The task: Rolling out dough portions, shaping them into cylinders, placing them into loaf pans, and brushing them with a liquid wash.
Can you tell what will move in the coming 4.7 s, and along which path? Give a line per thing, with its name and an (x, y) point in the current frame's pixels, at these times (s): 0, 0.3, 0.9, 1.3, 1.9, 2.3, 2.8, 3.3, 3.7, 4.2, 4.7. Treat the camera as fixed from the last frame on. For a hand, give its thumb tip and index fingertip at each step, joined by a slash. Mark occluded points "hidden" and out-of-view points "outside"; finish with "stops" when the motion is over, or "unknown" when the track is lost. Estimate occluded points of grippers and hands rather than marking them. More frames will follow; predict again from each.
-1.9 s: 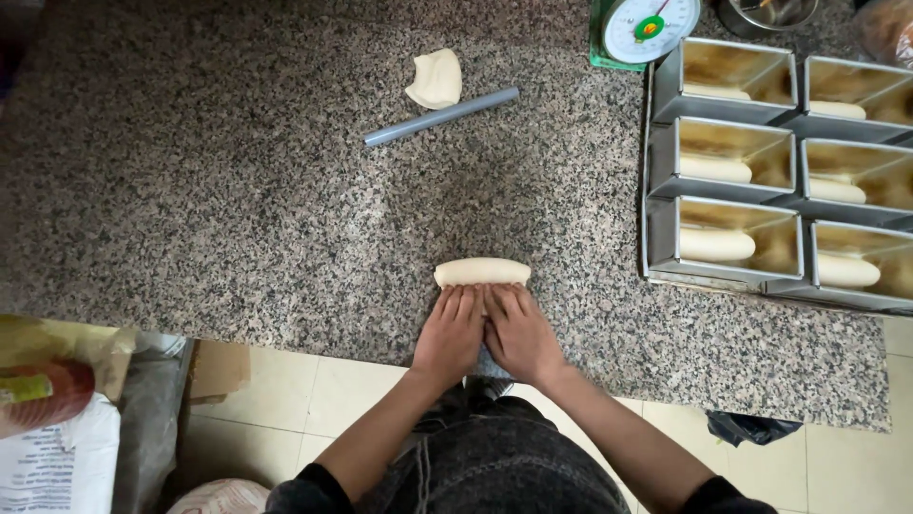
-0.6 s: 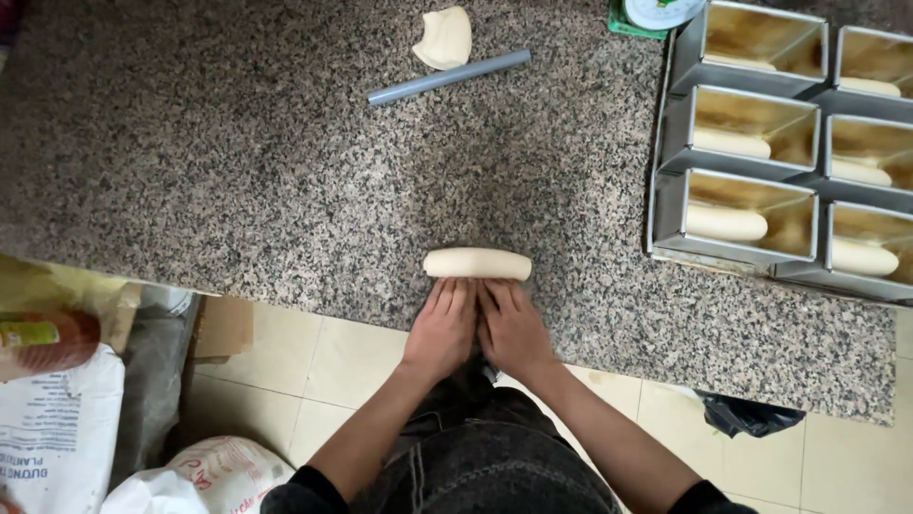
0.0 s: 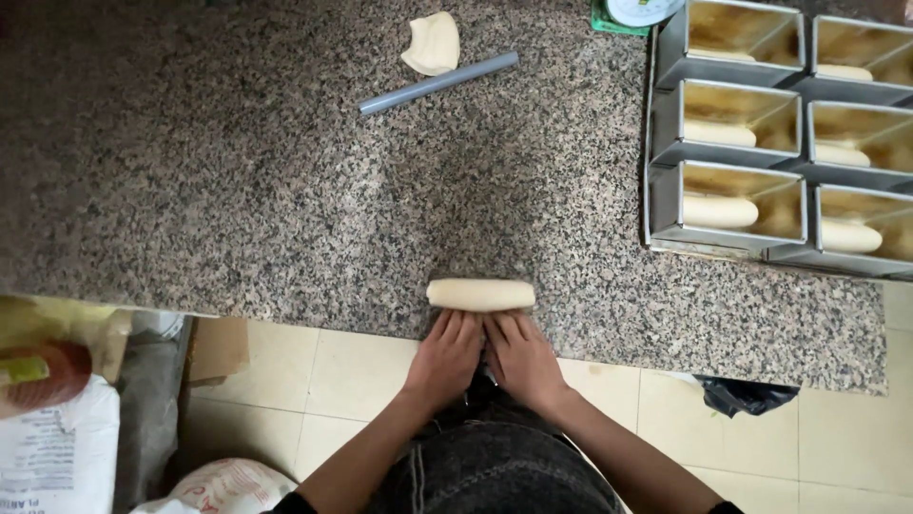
dough portion: (481, 294) (487, 293) (589, 269) (857, 219) outside outside outside stops
dough portion: (431, 44) (431, 44) (431, 44) (431, 44) (431, 44) (431, 44) (431, 44) (431, 44) (439, 51) (565, 65) (597, 130)
left hand: (480, 343)/(481, 312) (485, 314)/(500, 286) (606, 284)/(604, 213) (870, 241)/(911, 161) outside outside (775, 24)/(782, 9) (395, 75)/(383, 51) (445, 40)/(421, 48) (562, 70)/(556, 40) (591, 96)/(589, 130)
right hand: (487, 347)/(483, 317) (502, 323)/(512, 278) (655, 263)/(691, 231) (906, 310)/outside (865, 284)/(891, 288) (871, 282)/(893, 285) outside (609, 144)/(620, 117) (567, 148)/(580, 126) (606, 90)/(619, 77) (611, 118)/(586, 139)

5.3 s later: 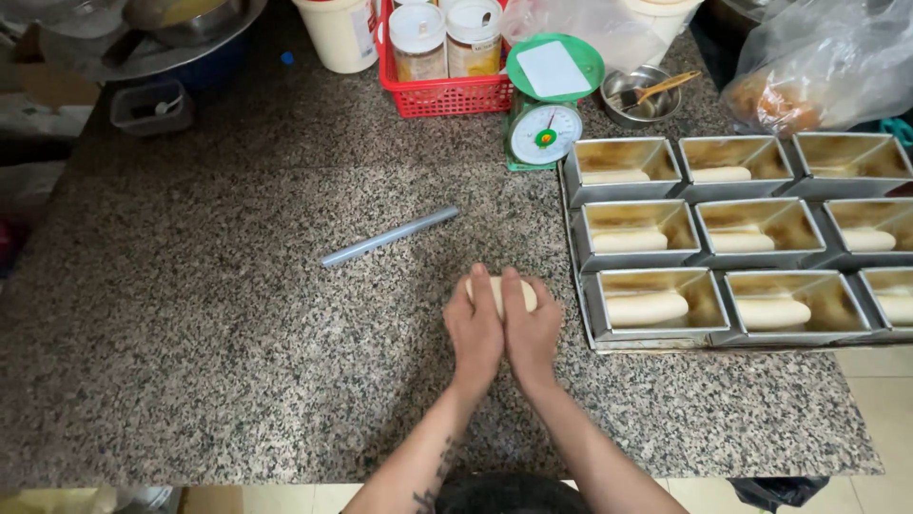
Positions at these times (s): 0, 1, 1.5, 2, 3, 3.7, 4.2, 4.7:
dough portion: (501, 296) (470, 299) (455, 340) (453, 353) stops
grey-blue rolling pin: (389, 237) (389, 237) (389, 237) (420, 268) (455, 348) (456, 409) (453, 335) (460, 276)
left hand: (492, 265)/(510, 305) (488, 300)/(464, 289) (455, 360)/(463, 340) (391, 287)/(395, 274) (435, 298)/(423, 280) (414, 422)/(424, 387) (430, 315)/(418, 282) (449, 229)/(444, 196)
right hand: (492, 277)/(503, 281) (511, 252)/(493, 251) (475, 320)/(473, 310) (462, 322)/(470, 285) (479, 298)/(501, 277) (485, 422)/(493, 387) (484, 316)/(501, 291) (487, 217)/(499, 194)

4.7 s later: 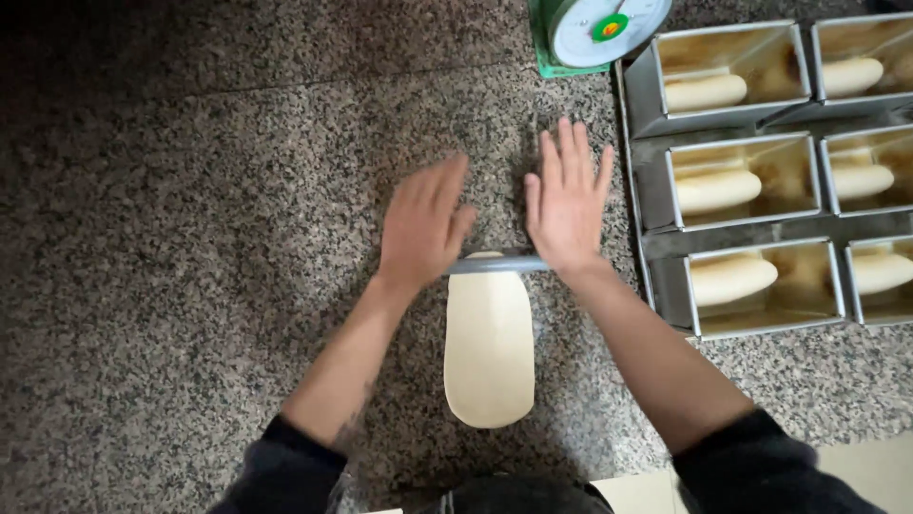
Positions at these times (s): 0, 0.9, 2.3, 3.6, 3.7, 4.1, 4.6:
dough portion: (488, 343) (490, 356) (491, 362) (491, 388) (495, 391) (494, 375) (495, 389)
grey-blue rolling pin: (494, 264) (423, 223) stops
left hand: (477, 203)/(469, 154) (479, 309)/(485, 272) (491, 370)/(484, 336) (494, 406)/(493, 375) (491, 410)/(494, 378) (503, 427)/(494, 390) (506, 442)/(499, 410)
right hand: (527, 173)/(543, 135) (491, 309)/(489, 277) (496, 386)/(491, 348) (508, 404)/(500, 367) (506, 413)/(502, 373) (508, 429)/(499, 396) (501, 446)/(500, 413)

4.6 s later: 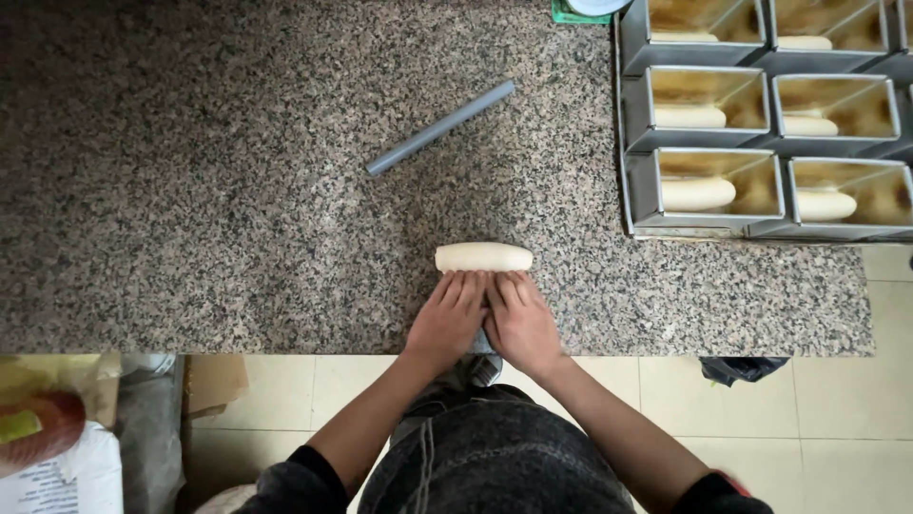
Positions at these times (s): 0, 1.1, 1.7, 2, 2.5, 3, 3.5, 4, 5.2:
dough portion: (484, 258) (479, 267) (475, 288) (501, 293) (590, 244) (906, 131) outside outside outside
left hand: (488, 308)/(485, 275) (478, 307)/(481, 280) (477, 333)/(475, 321) (483, 313)/(514, 270) (607, 255)/(602, 179) outside outside outside/(904, 59) (555, 153)/(554, 134)
right hand: (483, 311)/(486, 280) (494, 312)/(492, 286) (492, 338)/(492, 314) (499, 317)/(511, 265) (697, 212)/(699, 196) (889, 263)/(900, 271) (843, 256)/(890, 255) (830, 258)/(871, 262) (813, 143)/(818, 151)

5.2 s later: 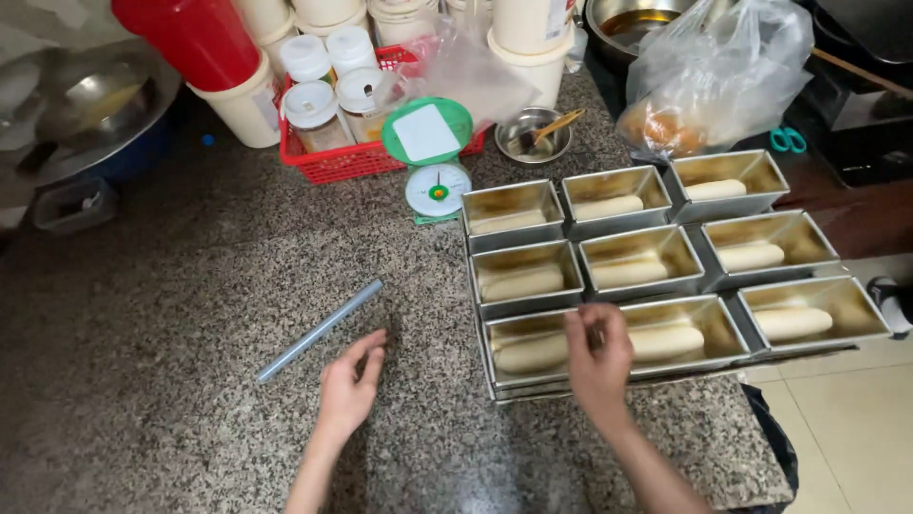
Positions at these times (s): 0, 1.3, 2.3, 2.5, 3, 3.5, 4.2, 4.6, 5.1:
tray of metal loaf pans: (639, 267) (638, 263) (573, 302) stops
small steel bowl: (534, 137) (534, 137) (534, 137) (533, 140) (560, 138) (532, 274) (512, 293) (521, 293) (538, 278)
pastry brush with yellow handle: (551, 128) (551, 128) (551, 128) (553, 127) (577, 119) (553, 231) (451, 255) (426, 259) (481, 250)
left hand: (380, 351)/(385, 331) (482, 349)/(478, 348) (408, 412)/(411, 421) (391, 414)/(390, 416) (396, 369)/(371, 350) (541, 261)/(534, 255) (469, 256)/(468, 252) (442, 252)/(443, 259) (520, 252)/(520, 241)
right hand: (575, 317)/(583, 323) (669, 191)/(667, 192) (563, 138)/(564, 153) (551, 149)/(552, 157) (594, 145)/(591, 148) (577, 269)/(578, 266) (557, 311)/(567, 315) (565, 313)/(575, 318) (582, 295)/(590, 300)

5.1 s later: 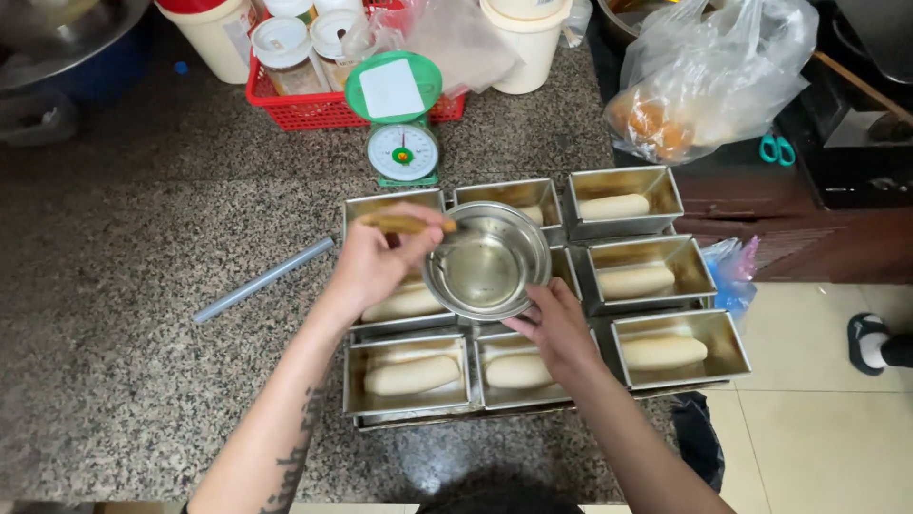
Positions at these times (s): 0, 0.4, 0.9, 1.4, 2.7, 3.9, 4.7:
small steel bowl: (486, 261) (505, 251) (502, 244) (535, 229) (539, 249) (546, 269) (543, 281)
pastry brush with yellow handle: (409, 226) (398, 241) (432, 231) (378, 205) (374, 292) (411, 369) (441, 392)
left hand: (451, 233)/(453, 221) (411, 234)/(416, 232) (454, 220)/(455, 223) (395, 203)/(386, 198) (386, 285)/(377, 298) (438, 361)/(431, 386) (459, 382)/(455, 385)
right hand: (527, 285)/(535, 291) (554, 275)/(558, 279) (546, 274)/(552, 278) (571, 260)/(580, 267) (580, 281)/(591, 292) (586, 300)/(595, 308) (585, 313)/(594, 323)

